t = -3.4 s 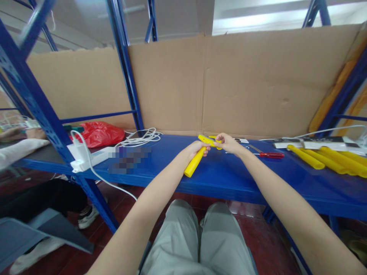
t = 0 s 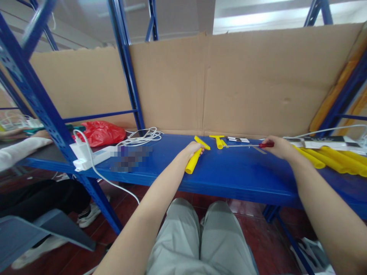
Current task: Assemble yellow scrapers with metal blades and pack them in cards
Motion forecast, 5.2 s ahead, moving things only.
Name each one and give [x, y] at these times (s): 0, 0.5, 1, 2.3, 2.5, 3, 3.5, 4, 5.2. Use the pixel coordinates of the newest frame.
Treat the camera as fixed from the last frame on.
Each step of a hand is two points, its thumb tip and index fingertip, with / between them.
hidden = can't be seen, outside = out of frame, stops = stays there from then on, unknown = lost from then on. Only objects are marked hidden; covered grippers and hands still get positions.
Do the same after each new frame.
red-handled screwdriver: [256, 146] [244, 145] [242, 144] [241, 145] [241, 144] [240, 144] [238, 144] [227, 138] [227, 145]
right hand: [260, 146]/[263, 145] [250, 144]/[249, 143] [249, 144]/[248, 143] [249, 144]/[247, 143] [249, 144]/[246, 143] [248, 144]/[245, 143] [247, 143]/[244, 143] [235, 137]/[232, 137] [231, 147]/[233, 148]

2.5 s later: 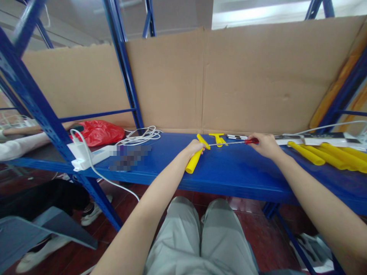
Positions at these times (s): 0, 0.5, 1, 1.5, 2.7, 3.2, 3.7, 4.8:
red-handled screwdriver: [240, 142] [240, 142] [238, 142] [227, 136] [227, 143] [227, 145] [226, 147] [226, 148]
left hand: [206, 148]/[206, 147] [206, 148]/[207, 147] [204, 147]/[206, 147] [198, 144]/[198, 145] stops
right hand: [248, 142]/[246, 141] [248, 142]/[245, 141] [247, 141]/[244, 141] [235, 135]/[231, 135] [231, 145]/[233, 146] [232, 147]/[233, 147] [230, 150]/[232, 147] [230, 153]/[233, 150]

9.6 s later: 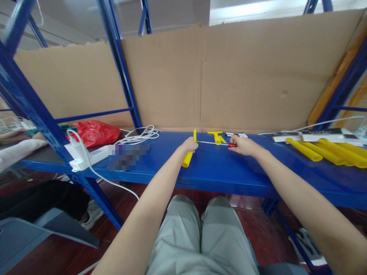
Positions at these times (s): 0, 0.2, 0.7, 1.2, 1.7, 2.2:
yellow plastic scraper: [190, 150] [190, 150] [198, 143] [189, 148] [190, 149] [197, 144]
red-handled screwdriver: [225, 144] [225, 144] [227, 145] [227, 148] [248, 149] [248, 151]
right hand: [230, 147]/[230, 145] [230, 146]/[231, 144] [227, 147]/[229, 149] [230, 150]/[233, 152] [259, 151]/[253, 153] [245, 145]/[239, 143]

